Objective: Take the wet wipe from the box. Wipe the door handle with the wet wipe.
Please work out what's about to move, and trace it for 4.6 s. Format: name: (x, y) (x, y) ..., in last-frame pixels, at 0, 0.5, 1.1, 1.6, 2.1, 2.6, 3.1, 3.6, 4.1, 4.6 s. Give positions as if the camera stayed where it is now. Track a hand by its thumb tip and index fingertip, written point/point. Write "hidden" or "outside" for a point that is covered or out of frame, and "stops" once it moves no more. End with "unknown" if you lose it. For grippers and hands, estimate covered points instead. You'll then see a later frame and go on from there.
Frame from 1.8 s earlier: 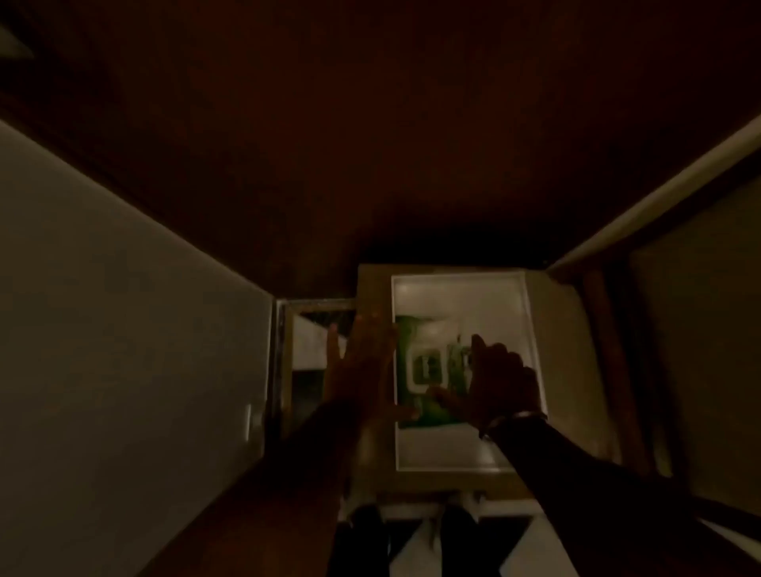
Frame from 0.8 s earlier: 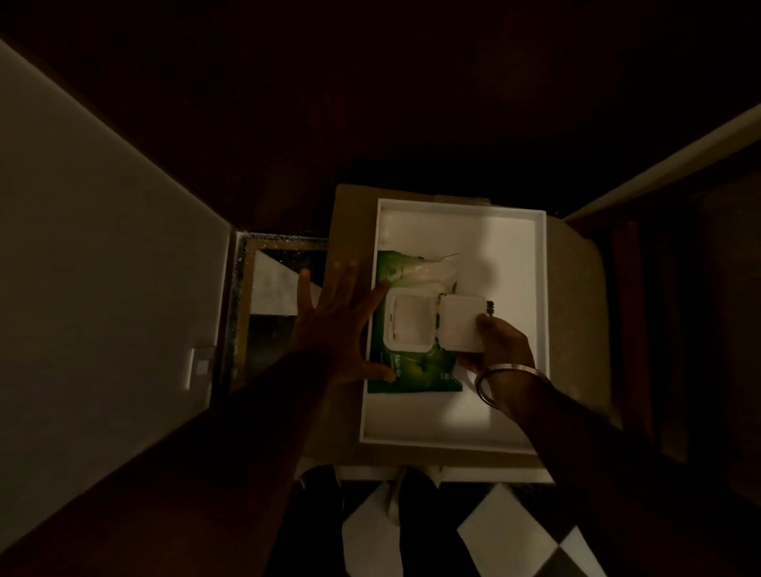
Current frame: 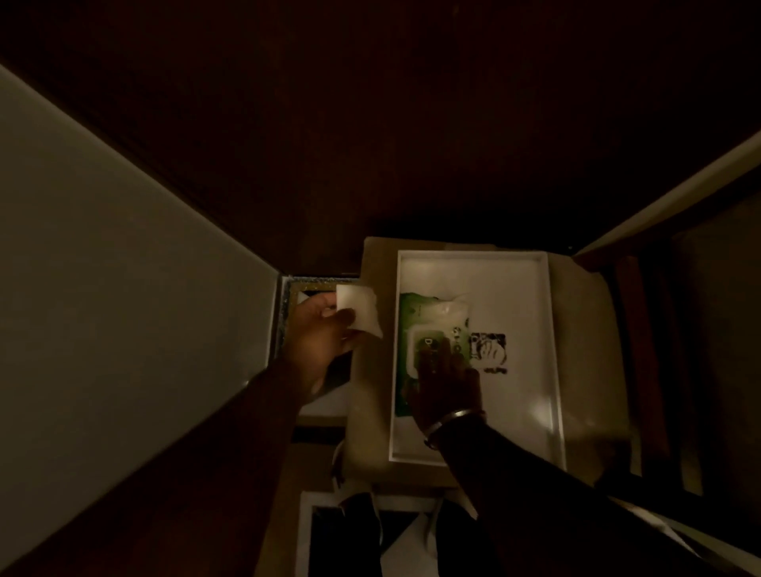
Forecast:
white wet wipe: (358, 308) (328, 228) hidden hidden hidden hidden outside outside outside outside
flip lid of green wet wipe pack: (429, 351) (451, 408) hidden hidden hidden hidden hidden hidden hidden hidden
left hand: (351, 315)/(359, 304) (283, 192)/(305, 188) unknown
right hand: (408, 381)/(426, 341) (341, 202)/(334, 164) unknown

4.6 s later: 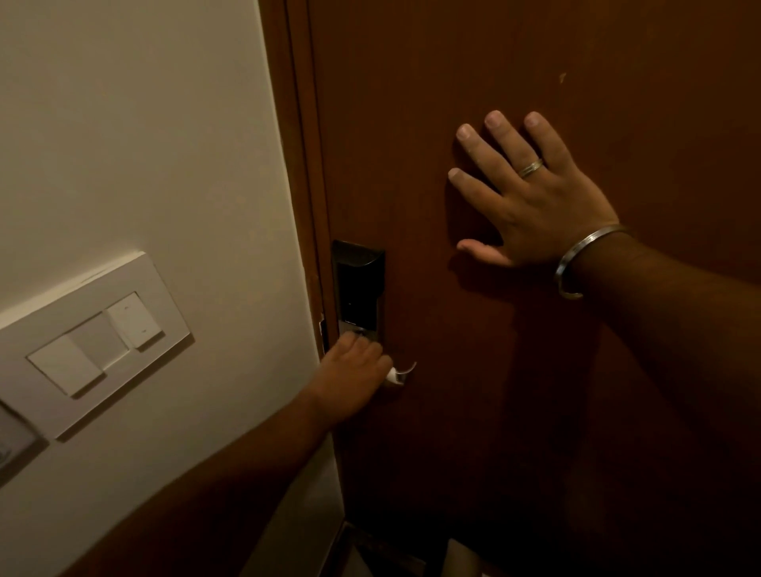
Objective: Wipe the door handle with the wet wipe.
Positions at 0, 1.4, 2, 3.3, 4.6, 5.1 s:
white wet wipe: (394, 376) (377, 366) (363, 356) (357, 352) (366, 349) (366, 357)
left hand: (374, 380)/(375, 367) (359, 372)/(366, 361) (351, 373)/(355, 362) (353, 360)/(341, 365) (359, 342)/(351, 343) (356, 360)/(360, 343)

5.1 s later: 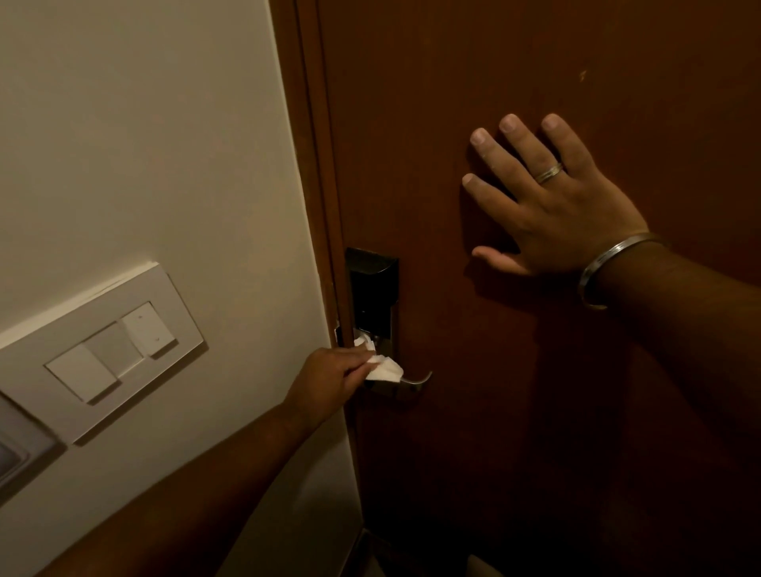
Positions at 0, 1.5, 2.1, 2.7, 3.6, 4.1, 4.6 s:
white wet wipe: (380, 365) (364, 348) (360, 371) (370, 358) (384, 369) (391, 371) (436, 374)
left hand: (370, 368)/(375, 351) (346, 358)/(359, 333) (363, 374)/(347, 376) (373, 391)/(387, 365) (370, 390)/(382, 373) (365, 378)/(377, 355) (423, 404)/(435, 367)

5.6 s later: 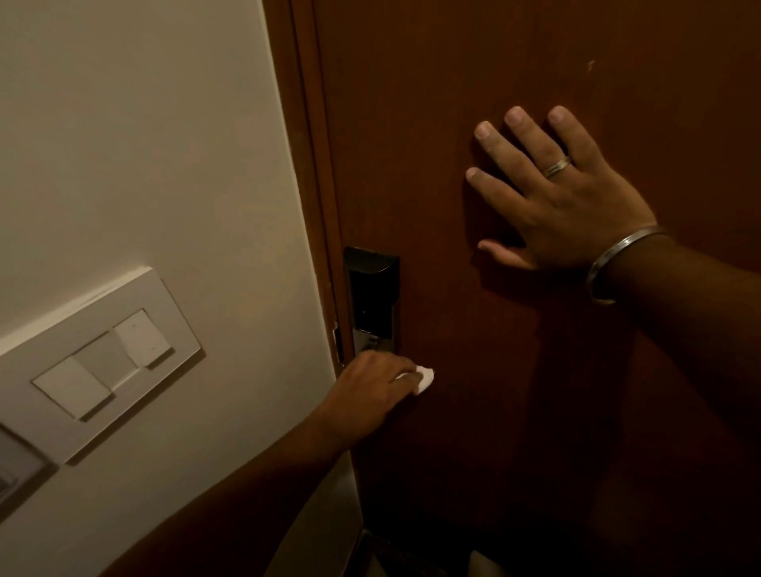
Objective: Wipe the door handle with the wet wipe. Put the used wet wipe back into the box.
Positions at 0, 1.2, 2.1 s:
white wet wipe: (422, 379) (429, 372) outside
left hand: (402, 400)/(413, 377) (432, 404)/(441, 391) outside
right hand: (480, 234)/(481, 151) (484, 237)/(484, 155) outside

